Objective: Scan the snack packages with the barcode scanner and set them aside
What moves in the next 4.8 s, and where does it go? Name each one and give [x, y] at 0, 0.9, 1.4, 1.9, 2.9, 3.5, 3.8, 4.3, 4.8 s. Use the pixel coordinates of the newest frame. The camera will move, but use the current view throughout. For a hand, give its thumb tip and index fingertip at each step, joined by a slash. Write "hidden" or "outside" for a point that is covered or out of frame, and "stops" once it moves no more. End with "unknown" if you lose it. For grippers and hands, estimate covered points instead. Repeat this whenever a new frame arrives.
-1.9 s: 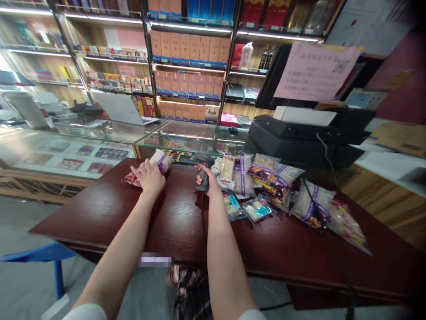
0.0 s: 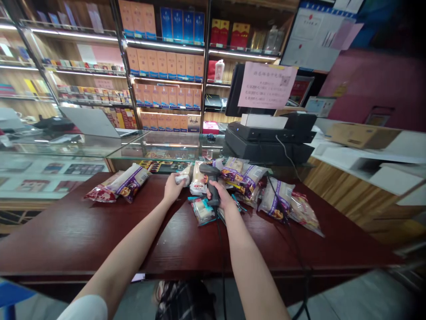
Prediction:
black barcode scanner: [212, 182] [191, 176] [192, 181] [190, 182] [191, 184] [190, 183] [196, 179] [208, 177] [207, 177]
wrapped triangular sandwich: [184, 176] [156, 170] [165, 172] [161, 171] [151, 170] [149, 175] [144, 175] [142, 180] [142, 180]
left hand: [184, 179]/[180, 175] [156, 178]/[154, 172] [157, 178]/[156, 174] [152, 180]/[153, 175] [154, 181]/[153, 172] [159, 186]/[162, 176] [155, 187]/[156, 174] [180, 198]/[185, 184] [176, 188]/[173, 186]
right hand: [210, 181]/[204, 182] [189, 178]/[184, 176] [188, 179]/[184, 181] [186, 182]/[179, 185] [186, 183]/[181, 182] [186, 182]/[181, 184] [194, 176]/[186, 178] [206, 174]/[199, 174] [205, 174]/[199, 175]

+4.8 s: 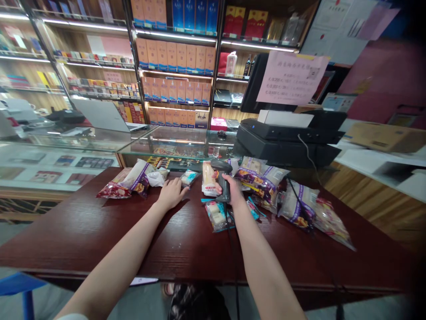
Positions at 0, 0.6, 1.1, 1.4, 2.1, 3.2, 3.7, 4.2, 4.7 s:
black barcode scanner: [224, 179] [222, 179] [205, 184] [206, 184] [208, 182] [230, 173] [218, 178] stops
small teal-edged snack packet: [189, 178] [184, 179] [169, 168] [172, 169] hidden [162, 168] stops
wrapped triangular sandwich: [209, 179] [209, 179] [209, 179] [209, 179] [209, 179] [209, 179] [196, 177] [190, 181] [183, 174]
left hand: [189, 188]/[186, 186] [182, 185]/[178, 182] [168, 173]/[169, 170] [168, 173]/[171, 172] unknown
right hand: [223, 175]/[215, 176] [221, 174]/[214, 176] [204, 182]/[199, 181] [205, 180]/[199, 181] [207, 177]/[202, 179] [230, 168]/[222, 170] [217, 172]/[214, 173] stops

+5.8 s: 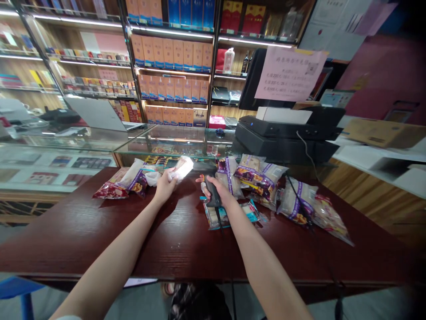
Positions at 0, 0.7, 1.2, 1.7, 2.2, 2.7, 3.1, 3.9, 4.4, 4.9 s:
black barcode scanner: [211, 184] [215, 178] [229, 170] [222, 174] [215, 178] [212, 180] [212, 181] stops
wrapped triangular sandwich: [181, 169] [139, 159] stops
wrapped triangular sandwich: [205, 188] [205, 188] [205, 188] [205, 188] [195, 186] [189, 184] [186, 180] [175, 164] [172, 165] [176, 165]
left hand: [176, 177]/[174, 169] [152, 173]/[147, 163] [158, 172]/[150, 163] [187, 188]/[190, 179] [190, 193]/[191, 180] [190, 191]/[188, 179] [185, 188]/[181, 175] [167, 170]/[171, 166] [165, 168]/[175, 167] [165, 170]/[174, 172]
right hand: [207, 176]/[202, 178] [214, 173]/[207, 174] [227, 166]/[223, 164] unknown

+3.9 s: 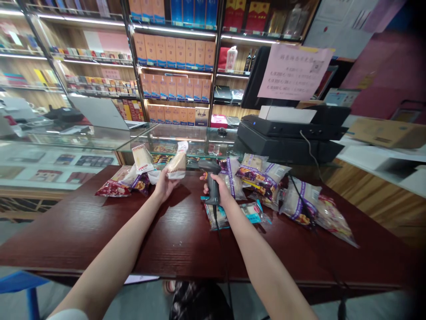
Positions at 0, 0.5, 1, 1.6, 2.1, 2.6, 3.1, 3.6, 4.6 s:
black barcode scanner: [212, 180] [211, 182] [211, 181] [208, 183] [210, 181] [208, 183] [205, 184] [202, 185] [207, 183]
wrapped triangular sandwich: [177, 163] [175, 163] [179, 163] [175, 163] [174, 163] [171, 159] [162, 160] [166, 161] [166, 156]
left hand: [168, 169]/[173, 165] [167, 166]/[177, 166] [167, 168]/[176, 171] [164, 168]/[173, 170] [163, 168]/[179, 171] [164, 169]/[179, 168] [169, 174]/[177, 168] [168, 173]/[177, 171] [159, 164]/[158, 160]
right hand: [211, 174]/[205, 175] [209, 176]/[204, 176] [210, 175]/[204, 175] [205, 176]/[199, 177] [208, 173]/[201, 173] [206, 174]/[199, 176] [202, 178]/[196, 179] [197, 180]/[193, 182] [205, 175]/[201, 176]

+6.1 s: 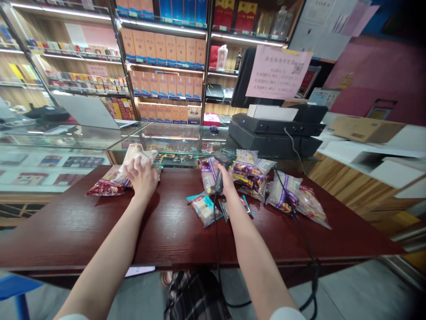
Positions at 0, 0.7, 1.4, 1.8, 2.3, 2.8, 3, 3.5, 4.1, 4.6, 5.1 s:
black barcode scanner: [220, 175] [214, 177] [212, 177] [212, 176] [209, 178] [208, 178] [212, 175] [211, 176] [206, 181] stops
wrapped triangular sandwich: [149, 158] [175, 167] stops
purple-striped snack bag: [210, 174] [196, 183] [187, 177] [184, 171] [173, 163] [171, 160] [168, 155] [179, 167] [177, 170] [178, 170] [174, 164]
left hand: [155, 171]/[152, 159] [189, 194]/[192, 183] [184, 186]/[181, 175] [174, 176]/[176, 174] [162, 171]/[168, 169] [163, 169]/[168, 168] [163, 167]/[166, 163] [176, 182]/[172, 163] [174, 182]/[175, 166] [175, 182]/[173, 177] [173, 178]/[170, 172]
right hand: [218, 165]/[217, 163] [211, 170]/[209, 172] [208, 171]/[206, 172] [209, 169]/[207, 171] [206, 170]/[203, 171] [205, 171]/[200, 173] [212, 166]/[206, 169] [211, 168]/[205, 171] [202, 171]/[197, 175] stops

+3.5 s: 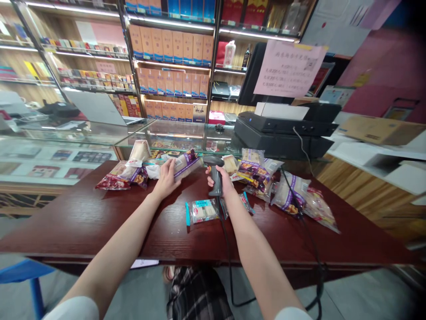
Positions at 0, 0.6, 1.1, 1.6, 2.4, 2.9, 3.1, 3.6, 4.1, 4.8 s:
purple-striped snack bag: [184, 164] [182, 167] [182, 168] [179, 161] [160, 160] [161, 164] stops
wrapped triangular sandwich: [222, 171] [222, 171] [222, 171] [222, 171] [214, 176] [207, 179] [200, 178] [200, 175] [191, 174] [181, 162]
left hand: [180, 179]/[177, 160] [179, 179]/[180, 164] [179, 179]/[178, 174] [177, 175]/[175, 169] [170, 168]/[166, 154] [188, 179]/[191, 171] [195, 184]/[195, 174] [192, 186]/[193, 182] [181, 172]/[182, 173] [175, 165]/[175, 163]
right hand: [216, 166]/[210, 169] [207, 169]/[202, 173] [205, 170]/[201, 174] [208, 169]/[201, 173] [221, 164]/[220, 168] [222, 164]/[218, 167] [221, 164]/[217, 167] [220, 162]/[215, 167] [222, 162]/[215, 167] [210, 169]/[206, 171]

